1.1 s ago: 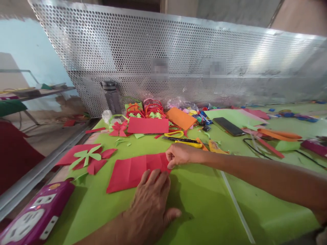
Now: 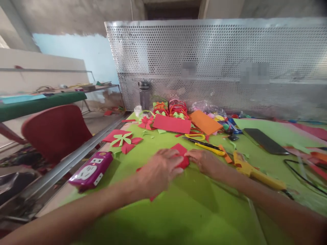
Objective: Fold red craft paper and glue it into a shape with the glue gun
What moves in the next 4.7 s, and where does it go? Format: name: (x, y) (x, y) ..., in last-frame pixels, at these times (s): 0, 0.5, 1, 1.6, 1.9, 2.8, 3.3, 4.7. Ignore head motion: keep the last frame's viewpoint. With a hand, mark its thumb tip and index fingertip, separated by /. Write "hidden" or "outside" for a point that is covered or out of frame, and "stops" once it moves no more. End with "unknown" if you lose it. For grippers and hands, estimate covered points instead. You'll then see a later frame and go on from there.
red craft paper sheet: (166, 167) (167, 168) (169, 164) (169, 163) (170, 163) (174, 162) stops
left hand: (183, 170)/(185, 164) (158, 194)/(165, 181) (167, 191)/(170, 174) (168, 183)/(168, 192) (168, 185)/(172, 190) (165, 169)/(163, 179) (165, 171)/(161, 177) (163, 172)/(163, 175)

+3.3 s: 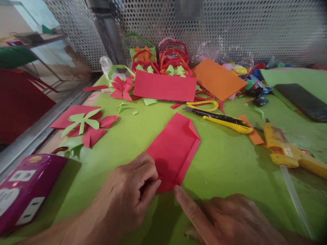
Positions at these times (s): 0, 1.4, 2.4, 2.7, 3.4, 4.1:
red craft paper sheet: (170, 155) (170, 156) (167, 161) (156, 158) (154, 156) (153, 161)
left hand: (155, 176)/(149, 191) (152, 177)/(151, 185) outside/(174, 195) outside/(172, 189) outside/(169, 191) outside/(169, 191)
right hand: (189, 218)/(176, 189) (190, 218)/(173, 193) (187, 215)/(177, 192) (185, 180)/(186, 184) (174, 176)/(182, 175) (184, 170)/(192, 172)

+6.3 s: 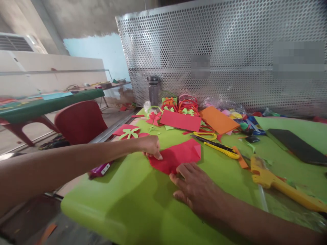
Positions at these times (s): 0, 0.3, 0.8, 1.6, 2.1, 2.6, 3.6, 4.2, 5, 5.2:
red craft paper sheet: (175, 157) (177, 157) (188, 160) (185, 160) (186, 160) (180, 163) (182, 160) (179, 153) stops
left hand: (163, 159)/(155, 156) (162, 168)/(155, 169) (168, 169)/(158, 162) (159, 159)/(150, 155) (163, 162)/(152, 159) (171, 156)/(169, 163) (165, 161)/(167, 158) (161, 157)/(158, 163) (154, 153)/(156, 159) (159, 154)/(162, 161)
right hand: (172, 196)/(171, 178) (173, 194)/(170, 180) (171, 193)/(167, 175) (170, 196)/(166, 178) (170, 192)/(166, 177) (182, 168)/(175, 167) (211, 164)/(200, 157) (207, 160)/(211, 163) (203, 152)/(208, 137) (194, 168)/(193, 156)

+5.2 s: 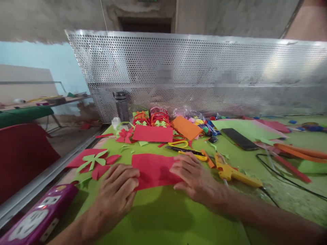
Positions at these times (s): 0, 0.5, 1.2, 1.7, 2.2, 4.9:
red craft paper sheet: (154, 170) (162, 170) (166, 164) (163, 156) (166, 160) (161, 181)
left hand: (133, 181)/(137, 189) (151, 191)/(152, 185) (147, 182)/(155, 189) (132, 164)/(139, 167) (162, 167)/(167, 185) unknown
right hand: (173, 185)/(170, 172) (177, 181)/(180, 185) (185, 177)/(183, 178) (192, 167)/(184, 164) (191, 178)/(176, 165) (184, 181)/(194, 180)

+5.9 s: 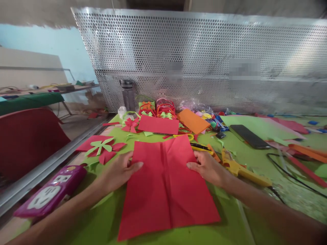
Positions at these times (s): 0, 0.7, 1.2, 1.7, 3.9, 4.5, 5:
red craft paper sheet: (166, 182) (176, 194) (162, 190) (161, 191) (167, 186) (166, 190) (165, 189)
yellow glue gun: (237, 169) (237, 169) (237, 169) (237, 169) (228, 137) (187, 137) (192, 148)
left hand: (143, 162)/(131, 165) (157, 164)/(142, 169) (147, 161)/(138, 167) unknown
right hand: (189, 163)/(195, 165) (180, 163)/(178, 161) (163, 223)/(154, 190) (160, 215)/(153, 188) (221, 150)/(219, 147) (187, 151)/(183, 145) (193, 159)/(190, 160)

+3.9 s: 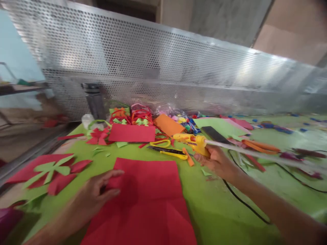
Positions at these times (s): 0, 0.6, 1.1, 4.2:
red craft paper sheet: (143, 204) (141, 210) (140, 209) (138, 211)
yellow glue gun: (197, 144) (158, 148) (162, 158) (161, 164)
left hand: (119, 185)/(121, 173) (114, 196)/(121, 181) (112, 197)/(122, 182) (111, 197)/(122, 183)
right hand: (192, 157)/(190, 153) (160, 164)/(157, 155) (166, 171)/(165, 171) (162, 181)/(176, 181)

